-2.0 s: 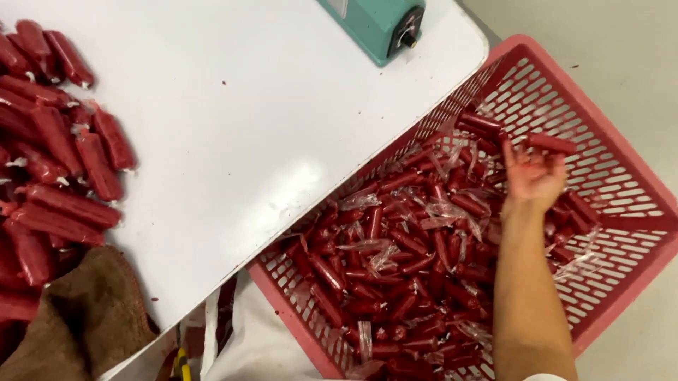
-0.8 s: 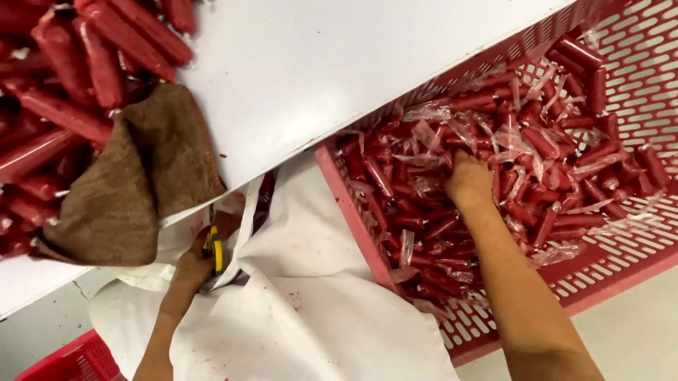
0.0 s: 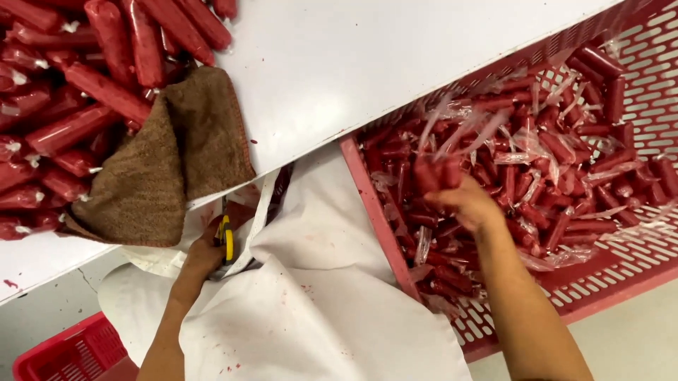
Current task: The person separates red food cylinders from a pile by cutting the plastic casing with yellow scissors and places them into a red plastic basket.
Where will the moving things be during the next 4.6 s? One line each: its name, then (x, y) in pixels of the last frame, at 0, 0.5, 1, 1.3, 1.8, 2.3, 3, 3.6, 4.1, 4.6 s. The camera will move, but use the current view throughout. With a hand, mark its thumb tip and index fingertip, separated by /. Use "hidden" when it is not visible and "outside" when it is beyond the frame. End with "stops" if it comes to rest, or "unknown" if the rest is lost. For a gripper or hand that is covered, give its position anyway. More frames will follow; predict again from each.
yellow-handled scissors: (226, 230) (227, 230) (227, 229) (227, 231) (230, 227) (225, 229) (143, 320) (153, 332) (152, 337) (146, 340)
bunch of red sausages: (436, 175) (408, 198) (475, 184) (444, 183) (409, 175) (415, 174) (261, 262) (199, 274) (175, 296) (205, 286)
left hand: (234, 245)/(221, 218) (236, 243)/(221, 218) (235, 242)/(220, 217) (235, 241)/(219, 217) (241, 241)/(226, 215) (233, 242)/(219, 219) (142, 355)/(146, 311) (148, 372)/(163, 319) (145, 375)/(163, 324) (139, 380)/(157, 328)
right hand: (414, 198)/(415, 175) (389, 218)/(396, 187) (463, 219)/(465, 156) (422, 204)/(437, 151) (389, 190)/(408, 168) (411, 181)/(407, 175) (261, 288)/(242, 233) (200, 295)/(192, 268) (179, 320)/(169, 289) (206, 307)/(184, 268)

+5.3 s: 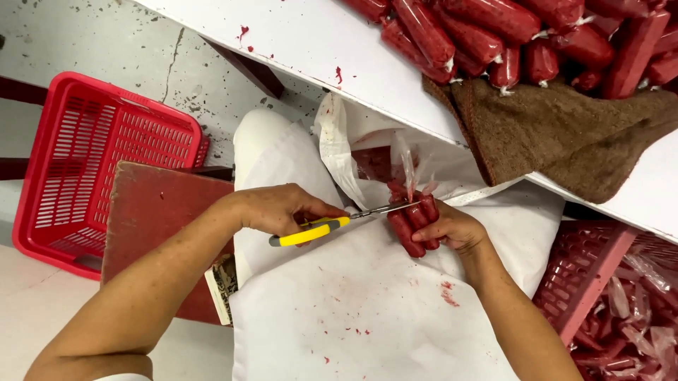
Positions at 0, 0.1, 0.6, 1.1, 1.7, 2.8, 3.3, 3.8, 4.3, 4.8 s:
yellow-handled scissors: (337, 222) (340, 223) (333, 216) (333, 221) (341, 211) hidden (377, 187) (384, 176) (387, 183) (394, 185)
bunch of red sausages: (413, 222) (411, 222) (409, 225) (408, 217) (405, 219) outside outside hidden hidden hidden
left hand: (313, 240)/(343, 214) (314, 240)/(344, 215) (306, 230)/(333, 206) (302, 236)/(332, 212) (314, 228)/(341, 209) (399, 135)/(391, 129) (363, 148)/(354, 143) (382, 190)/(369, 179) (383, 193)/(380, 173) (387, 193)/(389, 176)
right hand: (413, 249)/(396, 200) (411, 247)/(392, 197) (408, 244)/(396, 209) (405, 236)/(399, 206) (398, 234)/(397, 203) outside outside (644, 343)/(639, 331) (610, 298)/(626, 307) outside

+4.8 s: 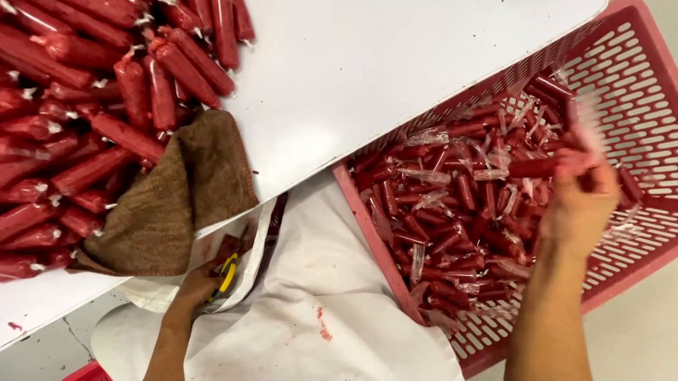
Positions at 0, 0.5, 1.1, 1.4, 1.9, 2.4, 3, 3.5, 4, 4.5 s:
bunch of red sausages: (561, 161) (460, 175) (476, 178) (476, 156) (446, 187) (433, 190) (394, 167) (489, 178) (390, 185) (434, 187)
right hand: (573, 155)/(574, 153) (443, 184)/(459, 172) (503, 162)/(475, 158) (455, 175)/(464, 153) (440, 213)/(452, 189) (408, 198)/(417, 186) (369, 171)/(377, 169) (484, 189)/(466, 160) (382, 205)/(392, 179) (420, 197)/(418, 185)

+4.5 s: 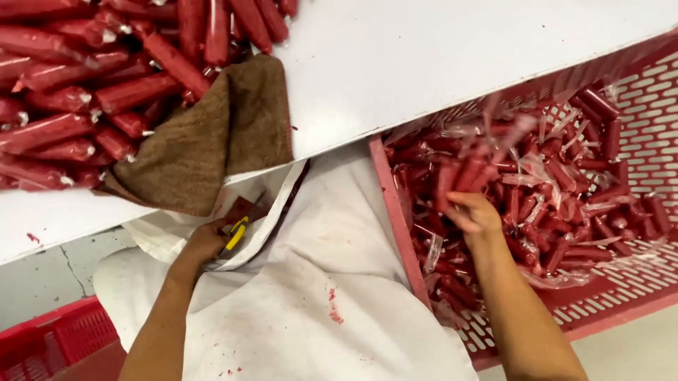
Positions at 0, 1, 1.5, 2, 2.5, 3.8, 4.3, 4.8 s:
yellow-handled scissors: (240, 226) (141, 332) (155, 317) (155, 305) (155, 314) (152, 306) (141, 319) (154, 303)
bunch of red sausages: (464, 180) (240, 236) (225, 238) (218, 246) (225, 248) (245, 258) stops
left hand: (237, 238)/(234, 222) (122, 375)/(154, 319) (143, 355)/(163, 308) (136, 338)/(162, 296) (134, 351)/(158, 310) (131, 340)/(159, 297) (119, 353)/(150, 309) (133, 335)/(161, 294)
right hand: (448, 188)/(447, 175) (247, 258)/(237, 243) (238, 263)/(225, 245) (229, 271)/(220, 249) (238, 270)/(222, 249) (255, 276)/(245, 259) stops

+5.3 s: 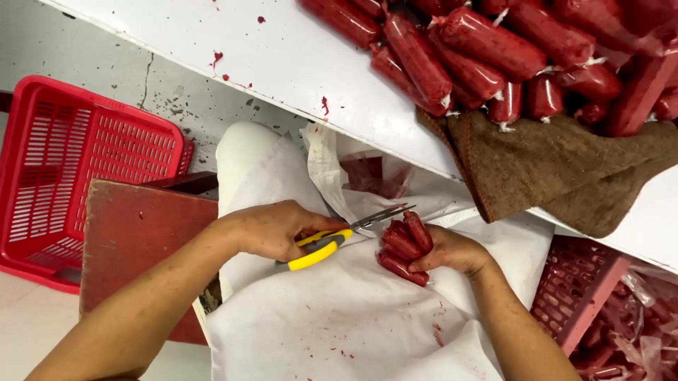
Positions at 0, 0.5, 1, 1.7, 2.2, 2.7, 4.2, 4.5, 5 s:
yellow-handled scissors: (342, 235) (333, 225) (387, 187) (382, 190) (380, 192) (380, 191) (375, 192) (371, 193) (380, 194)
bunch of red sausages: (406, 248) (400, 256) outside outside hidden hidden hidden hidden hidden
bunch of red sausages: hidden hidden hidden hidden hidden hidden (625, 308) outside (595, 277)
left hand: (309, 257)/(341, 229) (321, 234)/(342, 220) (390, 193)/(392, 177) unknown
right hand: (410, 272)/(399, 242) (406, 284)/(390, 238) outside unknown

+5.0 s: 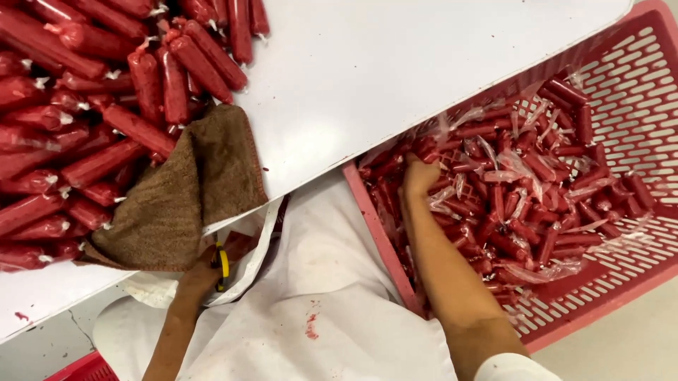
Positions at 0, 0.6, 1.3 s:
yellow-handled scissors: (221, 260) (211, 272) (165, 365)
bunch of red sausages: (426, 151) (505, 190) (240, 248)
left hand: (231, 267)/(213, 247) (208, 275)/(215, 271) outside/(174, 356)
right hand: (405, 151)/(419, 148) (488, 199)/(504, 173) (235, 257)/(233, 252)

